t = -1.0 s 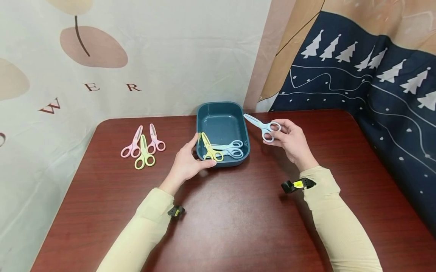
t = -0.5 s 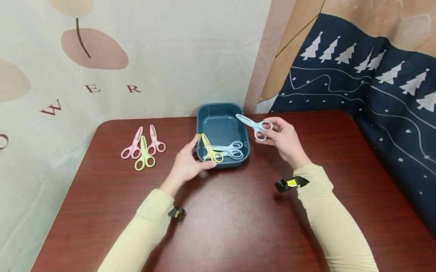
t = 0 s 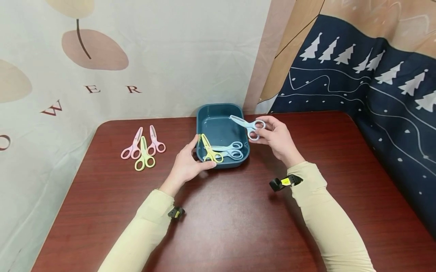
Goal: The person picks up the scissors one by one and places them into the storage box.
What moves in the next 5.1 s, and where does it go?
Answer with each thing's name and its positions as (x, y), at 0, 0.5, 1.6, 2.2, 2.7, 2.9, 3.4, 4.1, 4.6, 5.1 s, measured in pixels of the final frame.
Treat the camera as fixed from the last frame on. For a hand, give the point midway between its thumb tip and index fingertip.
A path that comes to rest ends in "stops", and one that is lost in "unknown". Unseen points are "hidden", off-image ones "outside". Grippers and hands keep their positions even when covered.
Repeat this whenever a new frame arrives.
light blue scissors: (248, 125) (243, 125) (225, 127) (223, 129) (221, 133) (221, 134) (219, 138) stops
right hand: (249, 125) (243, 124) (224, 126) (220, 129) (217, 133) (217, 133) (216, 139) (216, 140) (217, 138) (224, 136)

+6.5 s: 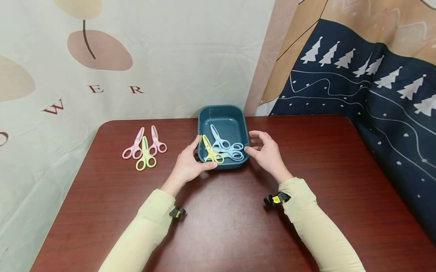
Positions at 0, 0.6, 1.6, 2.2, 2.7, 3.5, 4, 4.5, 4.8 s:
left hand: (201, 149) (201, 150) (201, 149) (201, 149) (201, 149) (176, 149) (154, 147) (138, 143) (130, 144)
right hand: (242, 140) (239, 146) (235, 148) stops

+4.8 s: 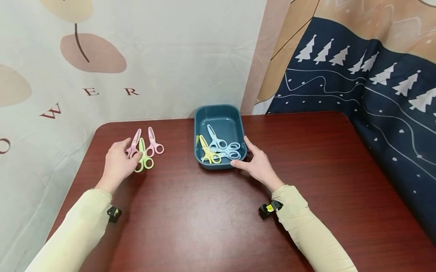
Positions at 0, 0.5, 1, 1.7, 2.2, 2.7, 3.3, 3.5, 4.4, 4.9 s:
pink scissors: (134, 146) (134, 146) (132, 147) (133, 148) (133, 147) (131, 148) (134, 146) (134, 145) (139, 136) (149, 133)
left hand: (127, 146) (123, 149) (119, 150) (120, 150) (121, 150) (121, 151) (122, 147) (122, 145) (126, 136) (138, 133)

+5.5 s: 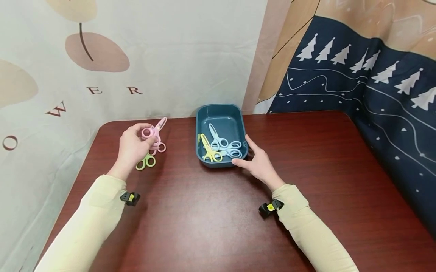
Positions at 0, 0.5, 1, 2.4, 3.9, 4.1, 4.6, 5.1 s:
pink scissors: (155, 131) (162, 129) (170, 128) (180, 126) (198, 122) (200, 122) (207, 120) (210, 119)
left hand: (147, 132) (153, 130) (162, 128) (172, 127) (190, 123) (193, 122) (201, 120) (205, 117)

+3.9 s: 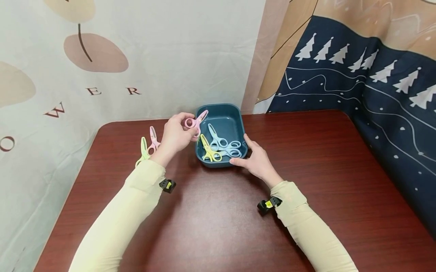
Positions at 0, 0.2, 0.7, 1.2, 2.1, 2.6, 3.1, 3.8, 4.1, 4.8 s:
pink scissors: (197, 122) (199, 122) (206, 120) (210, 119) (216, 121) (218, 123) (220, 125) (221, 131) stops
left hand: (189, 123) (193, 122) (200, 120) (204, 117) (210, 118) (212, 120) (213, 122) (210, 130) stops

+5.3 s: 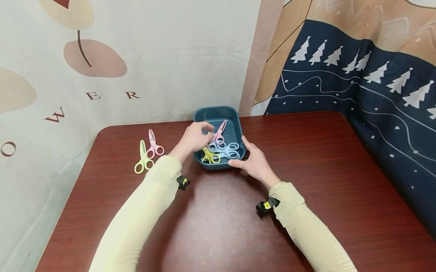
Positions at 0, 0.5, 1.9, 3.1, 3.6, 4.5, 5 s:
left hand: (208, 132) (202, 133) (167, 137) (141, 146) (136, 150) (137, 158) (138, 160)

